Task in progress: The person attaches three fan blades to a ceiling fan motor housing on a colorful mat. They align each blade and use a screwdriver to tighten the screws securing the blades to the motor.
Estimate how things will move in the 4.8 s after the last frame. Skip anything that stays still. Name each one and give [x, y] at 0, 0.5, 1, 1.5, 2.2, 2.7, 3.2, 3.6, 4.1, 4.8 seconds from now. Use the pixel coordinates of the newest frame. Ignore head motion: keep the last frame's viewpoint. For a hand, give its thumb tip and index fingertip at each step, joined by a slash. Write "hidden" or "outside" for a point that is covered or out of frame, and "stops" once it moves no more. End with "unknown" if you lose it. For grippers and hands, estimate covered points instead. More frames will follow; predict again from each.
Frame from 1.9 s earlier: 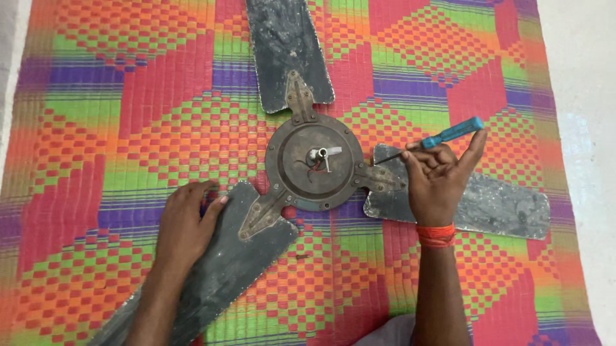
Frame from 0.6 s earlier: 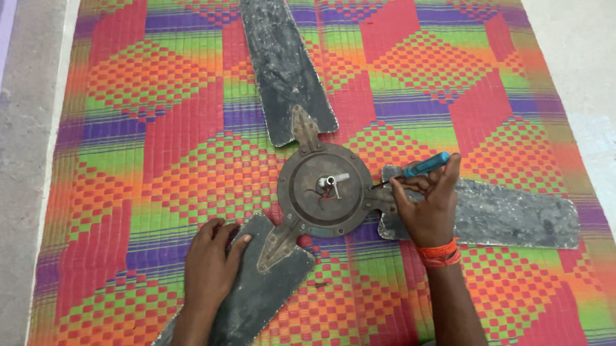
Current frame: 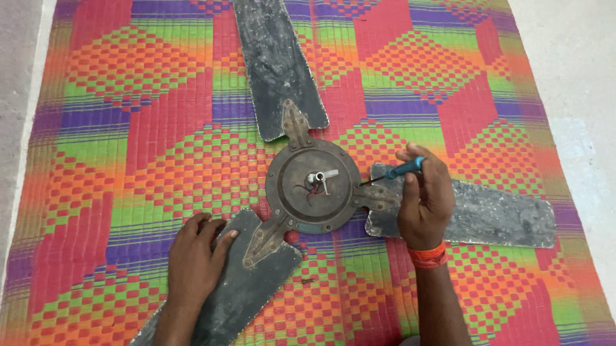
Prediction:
blue-handled screwdriver: [395, 172] [385, 177] [393, 171] [380, 172] [388, 170] [380, 175] [388, 173] [383, 171] [384, 176] [382, 170]
right hand: [411, 171]/[418, 150] [386, 175]/[400, 164] [401, 175]/[420, 151] [384, 181]/[396, 160] [402, 171]/[405, 157] [382, 181]/[393, 163] [404, 172]/[409, 156] [387, 173]/[400, 158] [399, 172]/[407, 158] [401, 171]/[407, 148]

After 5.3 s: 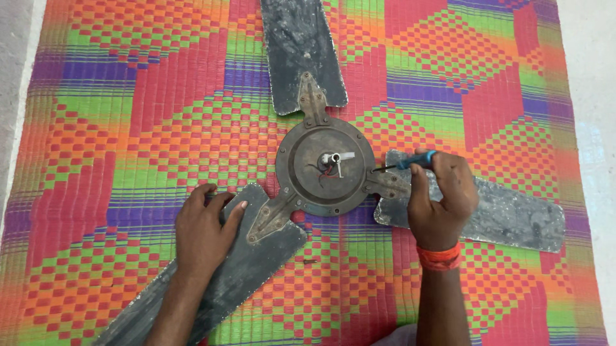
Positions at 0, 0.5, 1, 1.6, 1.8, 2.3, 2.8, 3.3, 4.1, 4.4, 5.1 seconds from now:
blue-handled screwdriver: [404, 164] [415, 164] [424, 164] [417, 163] [413, 170] [421, 164] [409, 166] [414, 167] stops
left hand: [244, 206]/[228, 195] [243, 206]/[227, 195] [244, 207]/[228, 196] [245, 206]/[229, 195] [244, 207]/[228, 196] [245, 206]/[229, 196] [309, 246]/[302, 200] [310, 255]/[306, 204] [315, 260]/[314, 212] [322, 256]/[318, 209] [322, 248]/[316, 202]
right hand: [418, 163]/[428, 152] [440, 158]/[443, 148] [461, 160]/[464, 144] [448, 166]/[453, 151] [428, 162]/[445, 161] [444, 161]/[455, 150] [425, 168]/[433, 156] [421, 165]/[439, 155] [422, 163]/[441, 151] [421, 164]/[439, 151] [422, 164]/[445, 153]

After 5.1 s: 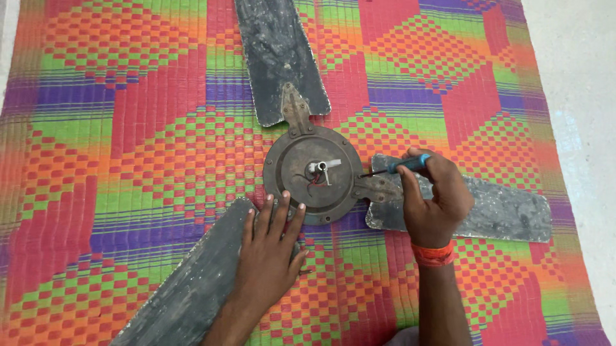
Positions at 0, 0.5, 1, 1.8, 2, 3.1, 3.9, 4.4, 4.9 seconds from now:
blue-handled screwdriver: [397, 167] [398, 168] [396, 179] [384, 178] [387, 179] [389, 178] [386, 178] [383, 180] [388, 175]
right hand: [400, 163]/[421, 152] [398, 168]/[420, 153] [403, 179]/[428, 152] [392, 177]/[404, 167] [390, 174]/[410, 163] [392, 173]/[414, 162] [400, 180]/[418, 163] [379, 175]/[401, 162] [392, 165]/[411, 155]

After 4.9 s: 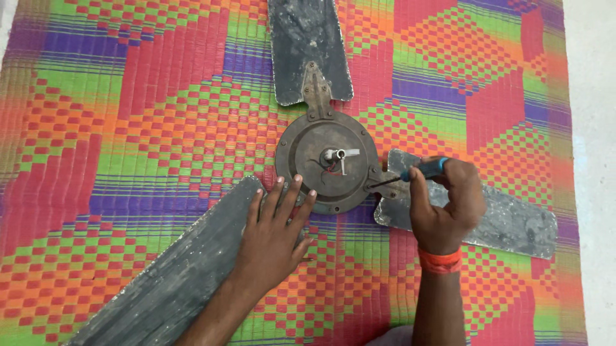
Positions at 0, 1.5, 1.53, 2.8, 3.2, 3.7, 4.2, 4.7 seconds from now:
blue-handled screwdriver: [410, 175] [397, 178] [396, 179] [410, 185] [410, 183] [411, 178] [408, 182] [411, 177]
right hand: [415, 165]/[438, 158] [405, 178]/[411, 158] [405, 179]/[409, 159] [424, 172]/[436, 167] [415, 173]/[435, 164] [427, 176]/[438, 163] [416, 181]/[443, 163] [409, 174]/[452, 149]

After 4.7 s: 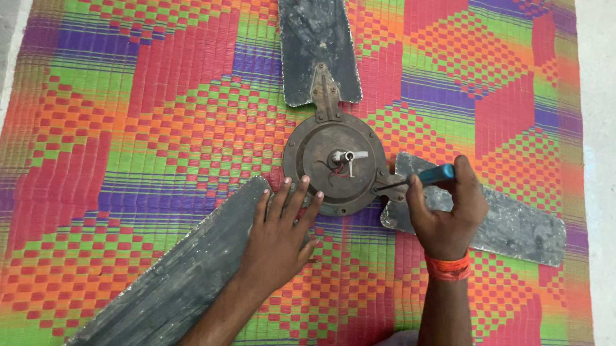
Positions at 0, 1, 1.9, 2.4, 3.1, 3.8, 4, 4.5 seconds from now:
blue-handled screwdriver: [416, 180] [418, 178] [427, 171] [429, 170] [422, 177] [417, 170] [422, 170] [417, 172]
right hand: [414, 177]/[458, 153] [408, 177]/[449, 160] [430, 165]/[461, 162] [438, 171]/[463, 159] [425, 177]/[443, 173] [420, 179]/[436, 158] [425, 179]/[444, 160] [420, 180]/[434, 159]

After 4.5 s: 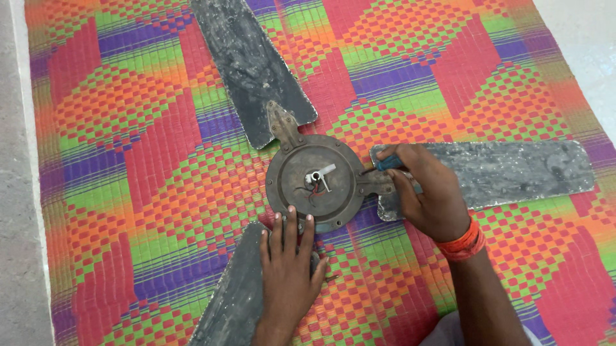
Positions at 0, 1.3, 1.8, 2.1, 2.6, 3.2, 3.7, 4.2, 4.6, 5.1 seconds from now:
blue-handled screwdriver: [383, 164] [379, 157] [384, 163] [391, 158] [386, 161] [394, 156] stops
right hand: [392, 169]/[392, 147] [365, 160]/[387, 142] [386, 155]/[391, 142] [384, 152]/[403, 144] [387, 154]/[399, 146] [390, 151]/[408, 138] [387, 151]/[409, 125] [396, 145]/[412, 131] [395, 161]/[412, 128] [396, 160]/[410, 132]

